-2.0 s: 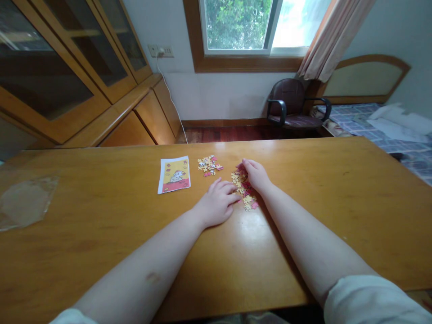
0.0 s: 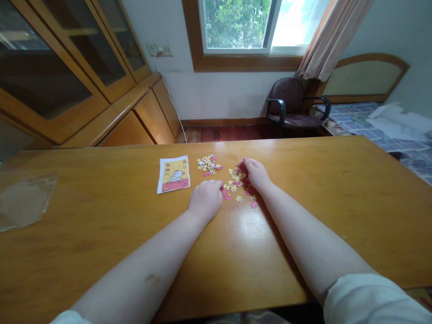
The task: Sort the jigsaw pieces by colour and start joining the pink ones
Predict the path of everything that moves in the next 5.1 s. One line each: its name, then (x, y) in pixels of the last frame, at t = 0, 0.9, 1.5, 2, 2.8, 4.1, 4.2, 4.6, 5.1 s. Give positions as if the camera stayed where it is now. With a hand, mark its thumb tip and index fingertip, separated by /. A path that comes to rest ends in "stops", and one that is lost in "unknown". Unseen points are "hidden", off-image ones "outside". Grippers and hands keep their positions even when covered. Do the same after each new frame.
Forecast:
pink jigsaw pieces: (247, 185) (247, 185) (247, 185) (247, 185) (247, 188) (236, 200) (236, 201) (247, 195) (242, 198)
left hand: (218, 190)/(221, 191) (225, 196)/(229, 198) (233, 204)/(242, 203) (234, 202)/(241, 186) (235, 201)/(238, 201) (234, 199)/(239, 197) (236, 203)/(243, 199) (247, 220)/(254, 198) (253, 234)/(261, 207)
right hand: (243, 157)/(238, 167) (243, 158)/(238, 167) (243, 157)/(238, 167) (244, 157)/(238, 167) (238, 176)/(239, 174) (245, 165)/(246, 168) (247, 163)/(249, 167) (246, 158)/(245, 165) (246, 158)/(245, 165)

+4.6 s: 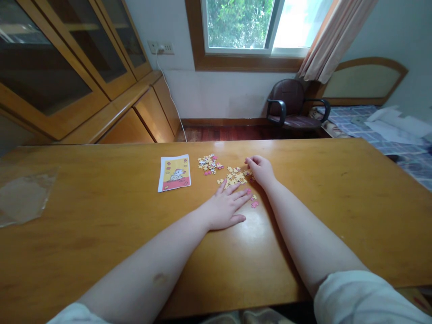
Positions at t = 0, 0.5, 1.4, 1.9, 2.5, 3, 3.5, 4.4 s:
yellow jigsaw pieces: (236, 176) (236, 176) (236, 176) (232, 179) (240, 174) (242, 172) (244, 166) (245, 164)
pink jigsaw pieces: (247, 194) (243, 197) (233, 203) stops
left hand: (247, 220)/(254, 197) (252, 233)/(261, 206) (232, 191)/(237, 185) (220, 190)/(224, 186) (225, 187)/(228, 177) stops
right hand: (247, 158)/(246, 164) (247, 158)/(245, 165) (249, 157)/(246, 164) (229, 183)/(225, 171) (227, 188)/(221, 174) (230, 182)/(223, 178) (237, 171)/(234, 171) (234, 173)/(241, 180)

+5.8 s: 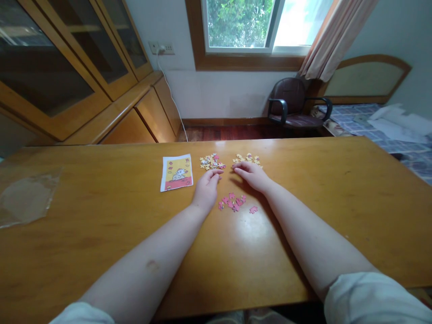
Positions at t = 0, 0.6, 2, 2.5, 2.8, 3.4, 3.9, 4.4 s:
pink jigsaw pieces: (232, 202) (238, 203) (240, 200) (240, 200) (239, 200) (235, 198) (237, 199) (242, 200)
left hand: (217, 175)/(223, 172) (239, 203)/(243, 193) (238, 206)/(234, 203) (237, 205)/(234, 203) (238, 204)/(234, 203) (224, 194)/(220, 193) (226, 201)/(228, 195) (240, 206)/(238, 205)
right hand: (235, 170)/(232, 170) (240, 165)/(239, 171) (242, 162)/(242, 169) stops

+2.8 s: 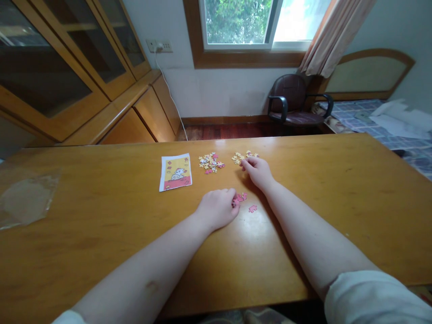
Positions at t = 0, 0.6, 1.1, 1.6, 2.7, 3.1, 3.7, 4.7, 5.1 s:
pink jigsaw pieces: (238, 199) (235, 197) (236, 199) (242, 200) (236, 195) (228, 197) stops
left hand: (237, 203)/(234, 202) (224, 193)/(219, 192) (225, 200)/(227, 194) (240, 205)/(237, 204) (235, 209)/(237, 206) (242, 222)/(246, 212) (246, 233)/(251, 217) (256, 233)/(253, 212) (257, 235)/(256, 213)

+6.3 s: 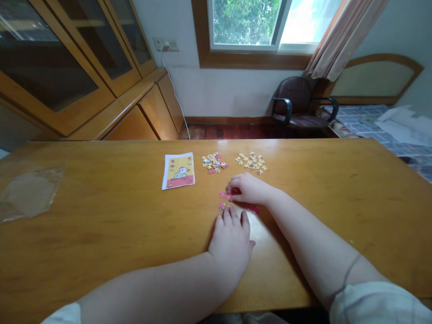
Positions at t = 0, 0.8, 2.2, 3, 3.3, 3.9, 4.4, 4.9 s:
pink jigsaw pieces: (228, 196) (229, 198) (226, 203) (226, 204) (223, 204) (225, 201) (225, 202) (228, 204)
right hand: (230, 199)/(230, 196) (230, 200)/(230, 195) (229, 203)/(225, 204) (227, 204)/(225, 204) (225, 207)/(223, 207) (229, 194)/(222, 195) (230, 202)/(223, 204) (226, 192)/(231, 190)

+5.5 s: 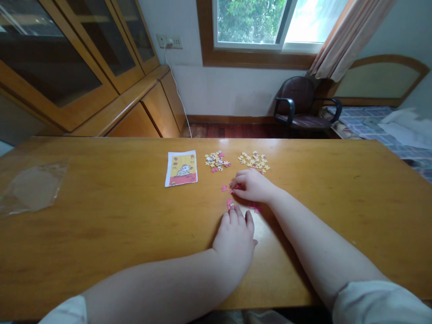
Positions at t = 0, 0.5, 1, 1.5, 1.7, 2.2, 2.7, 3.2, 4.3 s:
left hand: (256, 239)/(249, 211) (256, 239)/(248, 211) (256, 239)/(248, 211) (257, 239)/(248, 212) (257, 239)/(248, 212) (256, 238)/(248, 211) (256, 238)/(248, 212) (253, 233)/(240, 217) (256, 230)/(252, 206)
right hand: (235, 191)/(233, 190) (238, 195)/(237, 195) (238, 196)/(237, 196) (233, 196)/(229, 197) (233, 197)/(228, 198) (231, 196)/(228, 198) (231, 196)/(228, 198) (239, 176)/(237, 177) (238, 177)/(236, 179)

